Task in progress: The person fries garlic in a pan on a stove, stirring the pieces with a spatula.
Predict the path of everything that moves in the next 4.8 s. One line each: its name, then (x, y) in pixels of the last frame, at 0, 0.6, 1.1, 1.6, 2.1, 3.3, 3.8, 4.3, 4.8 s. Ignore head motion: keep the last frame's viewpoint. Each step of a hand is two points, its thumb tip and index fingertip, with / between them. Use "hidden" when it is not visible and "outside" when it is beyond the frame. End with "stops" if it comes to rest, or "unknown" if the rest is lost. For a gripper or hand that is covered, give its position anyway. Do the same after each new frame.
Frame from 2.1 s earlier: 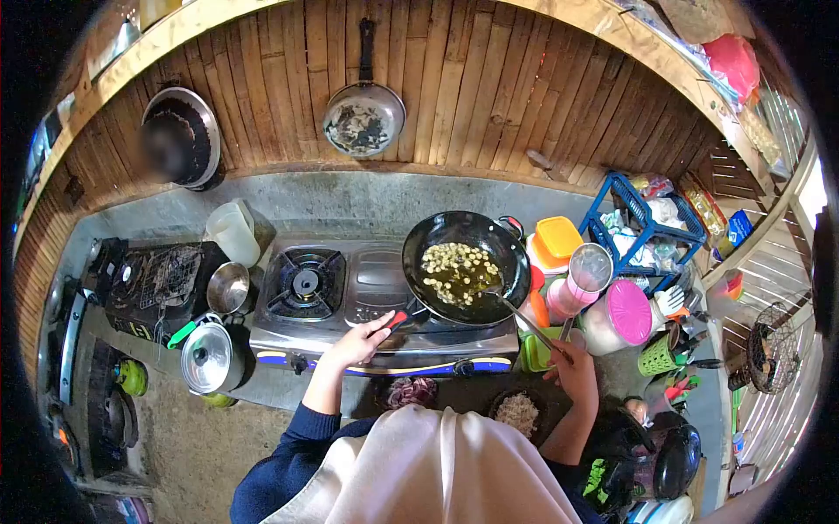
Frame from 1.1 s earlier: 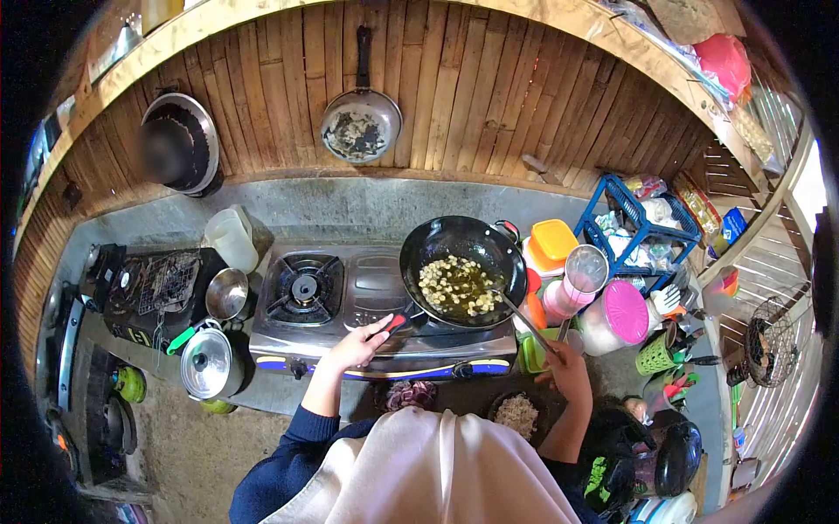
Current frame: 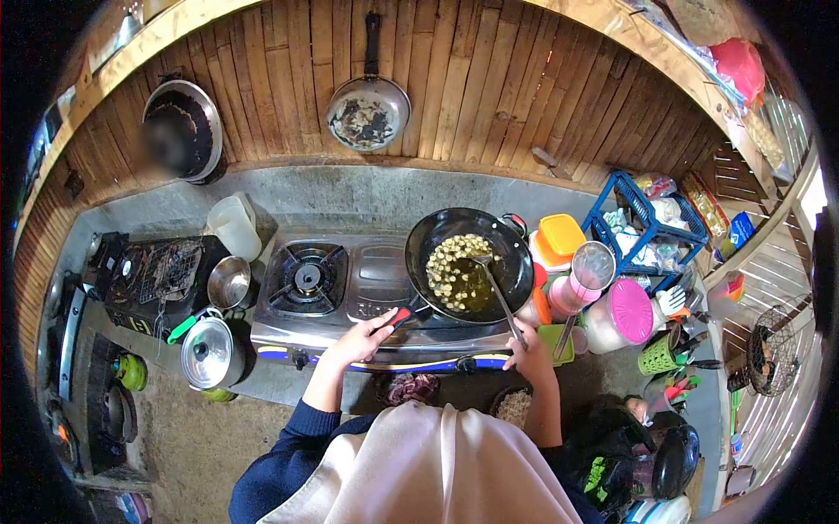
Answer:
long metal spatula: (501, 297) (521, 320) (539, 339) (504, 308) (489, 288) (503, 313) (478, 288) (493, 304) (522, 332)
right hand: (514, 341)/(514, 322) (547, 366)/(546, 346) (572, 380)/(568, 363) (528, 352)/(525, 334) (502, 324)/(502, 306) (533, 356)/(530, 338) (497, 331)/(495, 312) (515, 347)/(512, 328) (550, 367)/(545, 353)

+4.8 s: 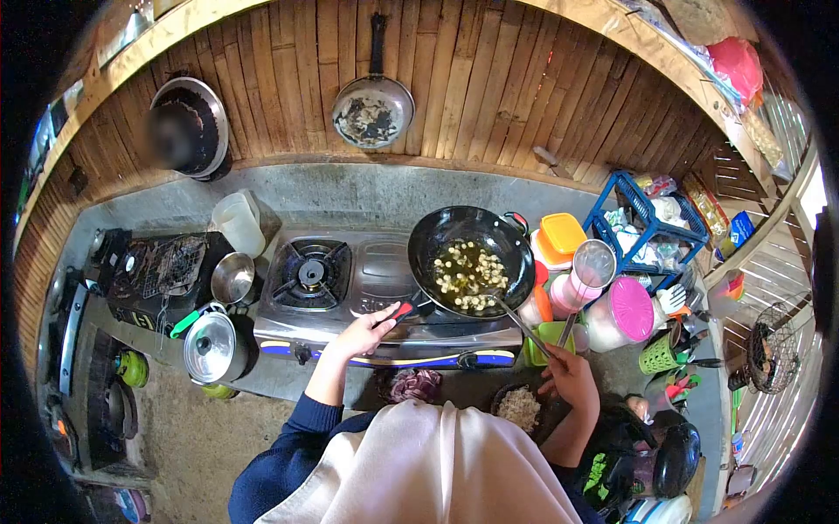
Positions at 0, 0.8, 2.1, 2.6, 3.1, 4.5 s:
long metal spatula: (523, 326) (519, 324) (495, 287) (525, 313) (523, 326) (511, 326)
right hand: (551, 361)/(547, 347) (550, 361)/(546, 347) (507, 320)/(507, 307) (548, 351)/(545, 334) (552, 361)/(548, 345) (542, 368)/(538, 355)

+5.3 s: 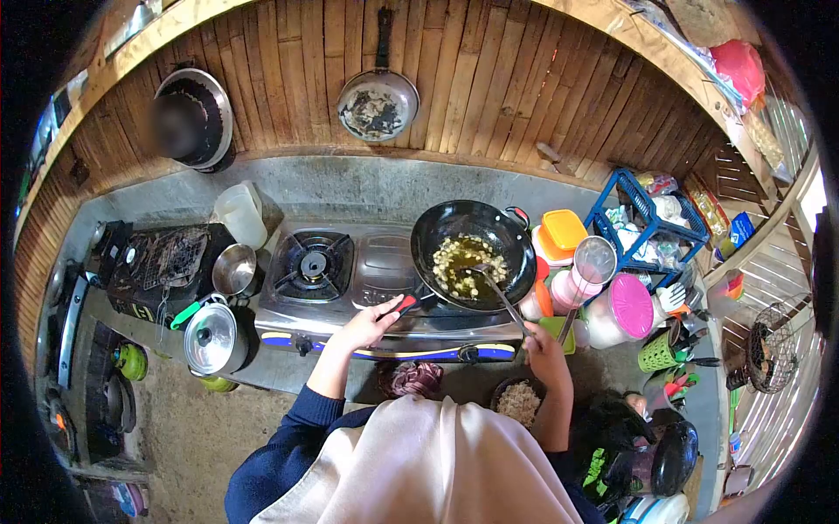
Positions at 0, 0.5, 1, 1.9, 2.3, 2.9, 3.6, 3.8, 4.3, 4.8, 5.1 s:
long metal spatula: (505, 300) (495, 277) (501, 298) (497, 301) (488, 269) (503, 284) (529, 309) (517, 293) (505, 279) (527, 308) (534, 320)
right hand: (529, 343)/(525, 329) (504, 314)/(505, 298) (525, 336)/(523, 324) (525, 343)/(524, 335) (501, 304)/(503, 291) (526, 323)/(526, 313) (554, 344)/(555, 332) (538, 331)/(542, 317) (515, 309)/(516, 296) (555, 334)/(554, 329) (560, 342)/(558, 338)

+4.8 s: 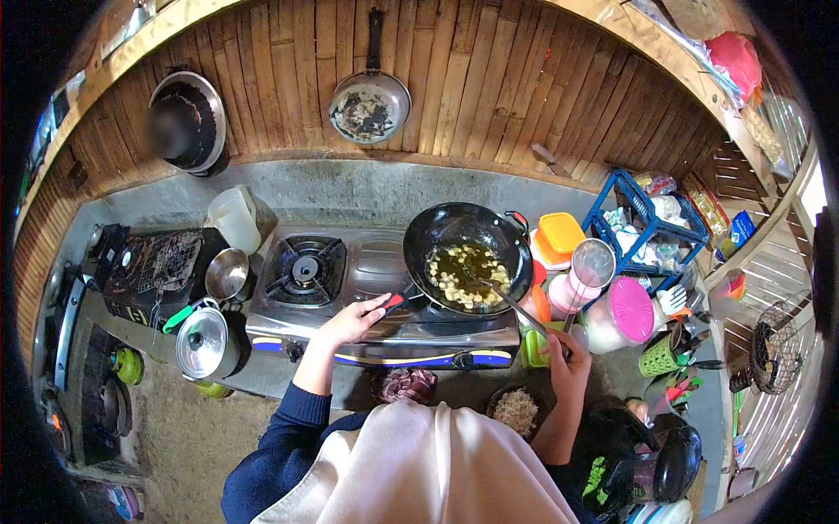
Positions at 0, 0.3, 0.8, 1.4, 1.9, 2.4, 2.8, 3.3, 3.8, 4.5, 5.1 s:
long metal spatula: (522, 312) (529, 324) (497, 293) (502, 297) (535, 324) (509, 302) (498, 299) (530, 316) (525, 320) (490, 284) (511, 302)
right hand: (551, 339)/(550, 333) (556, 347)/(554, 343) (511, 329)/(515, 315) (520, 337)/(522, 320) (564, 354)/(565, 346) (520, 342)/(522, 328) (503, 340)/(504, 323) (557, 350)/(554, 346) (564, 349)/(558, 347) (508, 323)/(509, 308) (543, 332)/(541, 328)

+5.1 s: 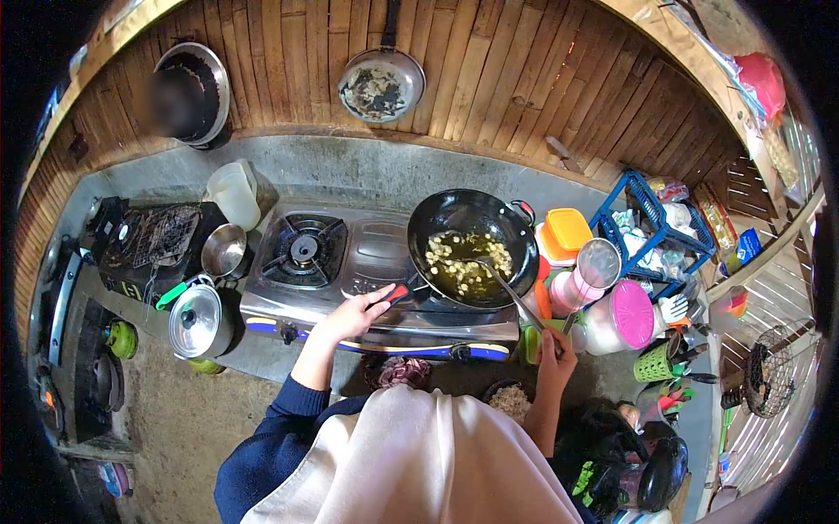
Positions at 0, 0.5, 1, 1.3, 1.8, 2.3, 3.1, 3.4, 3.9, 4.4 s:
long metal spatula: (516, 299) (539, 317) (514, 280) (501, 276) (516, 300) (528, 319) (487, 275) (487, 266) (507, 292) (532, 332)
left hand: (388, 306)/(394, 287) (389, 307)/(395, 286) (388, 305)/(395, 284) (386, 305)/(393, 284) (388, 305)/(395, 285) (385, 303)/(383, 283) (409, 298)/(405, 297) (417, 302)/(413, 299) (419, 303)/(415, 306) (418, 305)/(412, 308)
right hand: (546, 333)/(544, 328) (577, 342)/(572, 340) (534, 319)/(534, 308) (513, 319)/(518, 300) (545, 336)/(544, 328) (560, 345)/(554, 342) (499, 320)/(505, 302) (498, 308)/(500, 284) (526, 332)/(526, 315) (557, 368)/(557, 351)

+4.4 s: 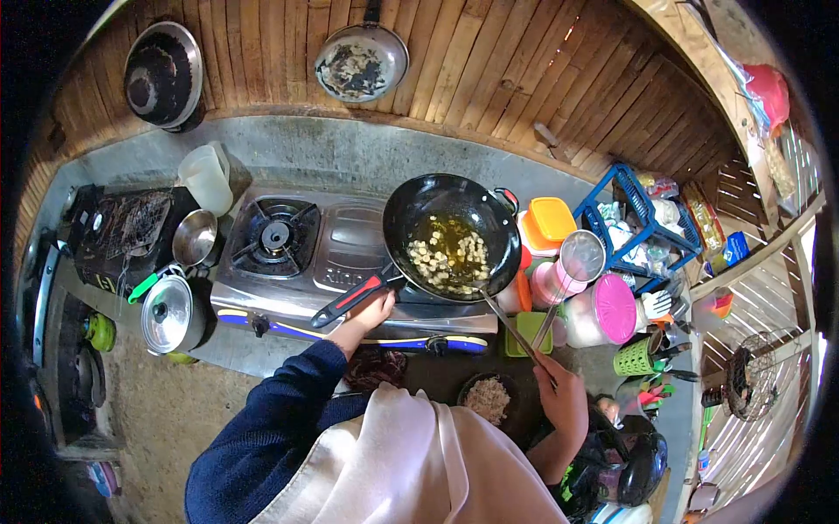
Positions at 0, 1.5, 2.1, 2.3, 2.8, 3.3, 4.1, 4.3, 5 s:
long metal spatula: (514, 331) (506, 317) (497, 286) (490, 276) (490, 282) (516, 316) (478, 266) (482, 270) (525, 319)
right hand: (540, 369)/(540, 352) (540, 358)/(539, 347) (517, 332)/(520, 315) (499, 319)/(502, 303) (511, 327)/(513, 315) (543, 341)/(543, 340) (493, 307)/(495, 293) (496, 307)/(500, 293) (572, 346)/(560, 343)

